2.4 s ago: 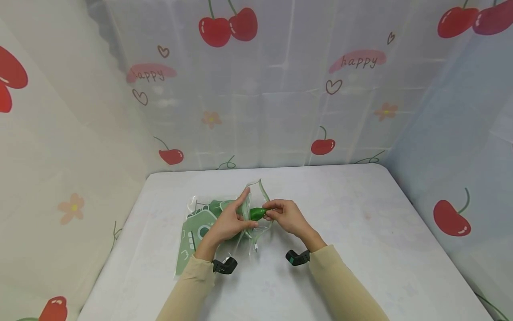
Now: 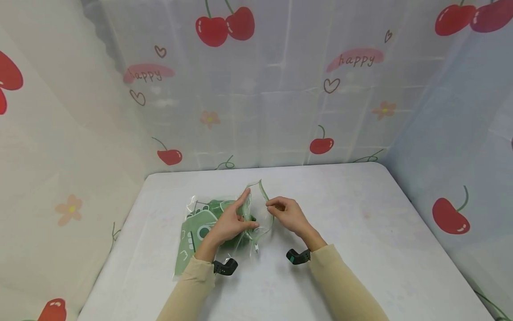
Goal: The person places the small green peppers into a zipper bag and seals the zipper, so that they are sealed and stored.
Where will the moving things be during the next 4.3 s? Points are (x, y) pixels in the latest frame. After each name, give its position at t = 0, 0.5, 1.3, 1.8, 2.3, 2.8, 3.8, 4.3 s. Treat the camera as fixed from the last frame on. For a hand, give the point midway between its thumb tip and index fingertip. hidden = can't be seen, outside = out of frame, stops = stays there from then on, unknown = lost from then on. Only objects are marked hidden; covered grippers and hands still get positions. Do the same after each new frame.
left hand: (257, 206) (255, 204) (258, 206) (265, 212) (268, 215) (268, 215) (269, 223) (269, 226)
right hand: (269, 207) (273, 205) (271, 208) (271, 208) (271, 208) (272, 213) (272, 221) (275, 233)

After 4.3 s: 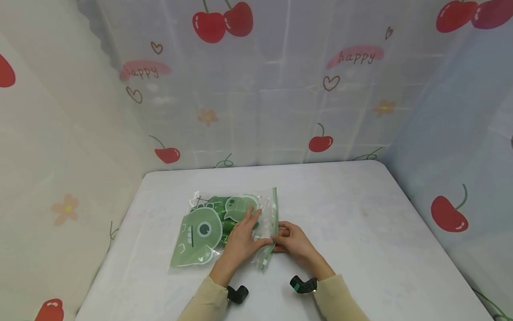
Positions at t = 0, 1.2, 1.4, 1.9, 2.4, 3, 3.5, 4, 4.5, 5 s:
left hand: (268, 224) (274, 275) (276, 270) (282, 264) stops
right hand: (274, 231) (277, 226) (278, 224) (278, 224) (276, 226) (278, 236) (278, 249) (278, 257) (277, 256) (278, 250)

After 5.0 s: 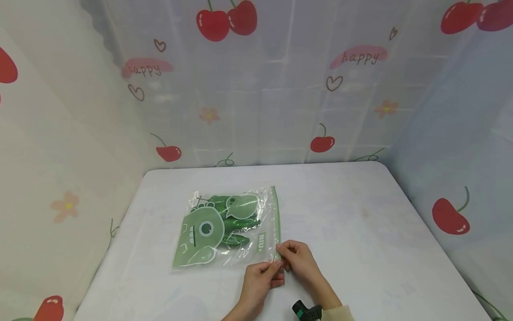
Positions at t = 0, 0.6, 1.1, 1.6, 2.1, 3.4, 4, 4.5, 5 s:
right hand: (279, 249) (279, 243) (279, 240) (279, 238) (280, 235) (279, 228) (279, 225) (279, 221) (278, 219)

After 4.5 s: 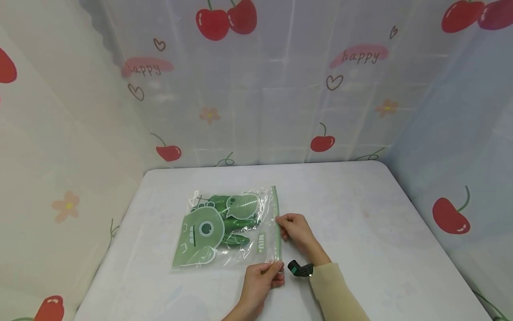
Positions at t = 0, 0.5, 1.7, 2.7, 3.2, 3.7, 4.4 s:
right hand: (279, 221) (278, 218) (279, 213) (278, 207) (278, 205) (278, 202) (278, 198)

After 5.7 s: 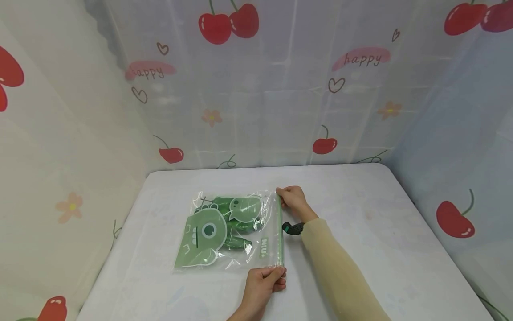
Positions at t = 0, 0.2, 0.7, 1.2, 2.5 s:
left hand: (287, 269) (287, 270) (289, 270) (290, 273) (285, 242)

